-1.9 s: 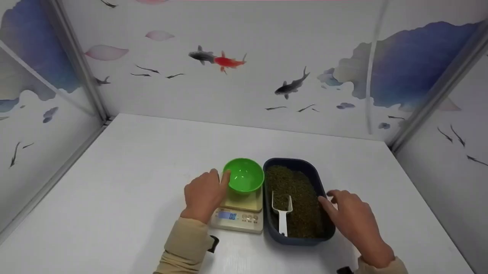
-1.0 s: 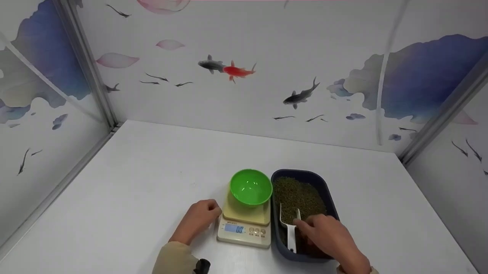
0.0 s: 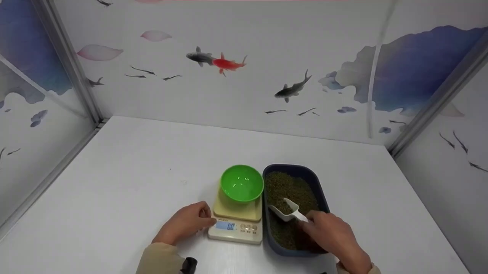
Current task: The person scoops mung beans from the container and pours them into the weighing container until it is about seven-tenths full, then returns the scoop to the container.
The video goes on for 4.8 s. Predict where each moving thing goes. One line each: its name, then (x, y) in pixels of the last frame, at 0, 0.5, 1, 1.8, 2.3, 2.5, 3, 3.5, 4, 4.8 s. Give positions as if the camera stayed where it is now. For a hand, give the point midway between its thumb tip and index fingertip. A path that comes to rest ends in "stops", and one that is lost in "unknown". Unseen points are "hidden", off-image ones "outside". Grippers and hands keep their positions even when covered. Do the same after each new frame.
white plastic scoop: (288, 212) (302, 207) (320, 205) (291, 217) (291, 218) (294, 217) (306, 209) (313, 198) (313, 186) (282, 177)
right hand: (304, 226) (312, 204) (341, 199) (310, 208) (311, 211) (316, 209) (331, 205) (338, 199) (338, 191) (308, 184)

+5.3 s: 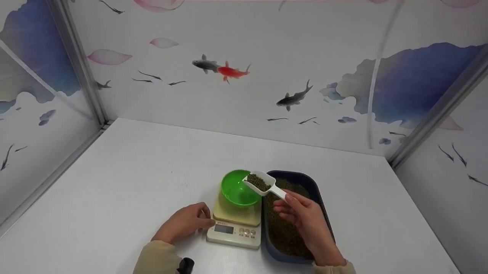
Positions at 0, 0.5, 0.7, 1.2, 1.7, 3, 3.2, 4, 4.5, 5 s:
white plastic scoop: (265, 185) (262, 188) (262, 189) (261, 191) (260, 191) (258, 189) (262, 186) (283, 179) (289, 185) (294, 186)
right hand: (286, 193) (278, 196) (276, 197) (271, 199) (272, 201) (276, 202) (281, 199) (304, 189) (308, 191) (310, 190)

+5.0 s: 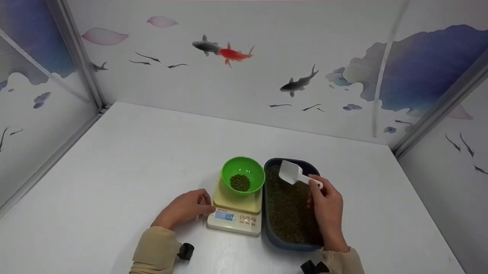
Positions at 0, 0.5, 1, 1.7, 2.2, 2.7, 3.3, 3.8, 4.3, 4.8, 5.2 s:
white plastic scoop: (296, 174) (292, 176) (289, 178) (286, 188) (289, 186) (294, 182) (304, 174) (306, 169) (294, 168) (283, 169) (274, 171)
right hand: (312, 179) (307, 180) (301, 184) (306, 187) (313, 184) (322, 183) (332, 180) (333, 178) (320, 176) (309, 177) (296, 179)

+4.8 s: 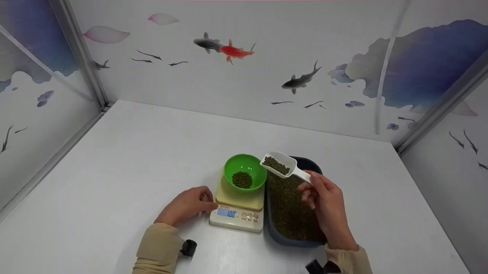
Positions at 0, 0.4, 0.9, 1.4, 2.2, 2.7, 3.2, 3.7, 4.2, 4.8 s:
white plastic scoop: (285, 167) (276, 168) (271, 170) (270, 170) (267, 171) (262, 171) (265, 171) (300, 169) (315, 177) (320, 180)
right hand: (311, 174) (298, 176) (291, 178) (288, 180) (282, 183) (279, 188) (283, 185) (319, 174) (331, 175) (331, 177)

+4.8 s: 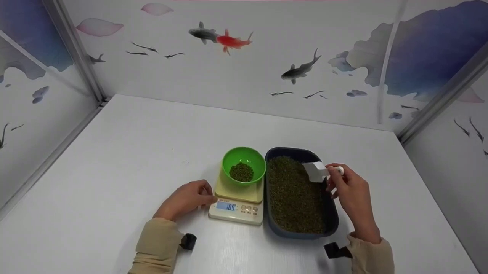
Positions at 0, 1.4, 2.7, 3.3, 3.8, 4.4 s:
white plastic scoop: (320, 171) (297, 198) (301, 197) (306, 192) (317, 178) (319, 168)
right hand: (331, 168) (312, 183) (319, 181) (329, 178) (341, 171) (343, 168)

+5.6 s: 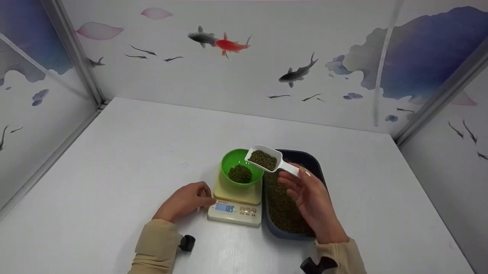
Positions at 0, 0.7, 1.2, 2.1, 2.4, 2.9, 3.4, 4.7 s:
white plastic scoop: (271, 161) (264, 165) (264, 165) (262, 162) (260, 162) (268, 164) (295, 164) (313, 174)
right hand: (297, 168) (286, 172) (284, 172) (278, 177) (276, 178) (284, 174) (318, 166) (325, 172)

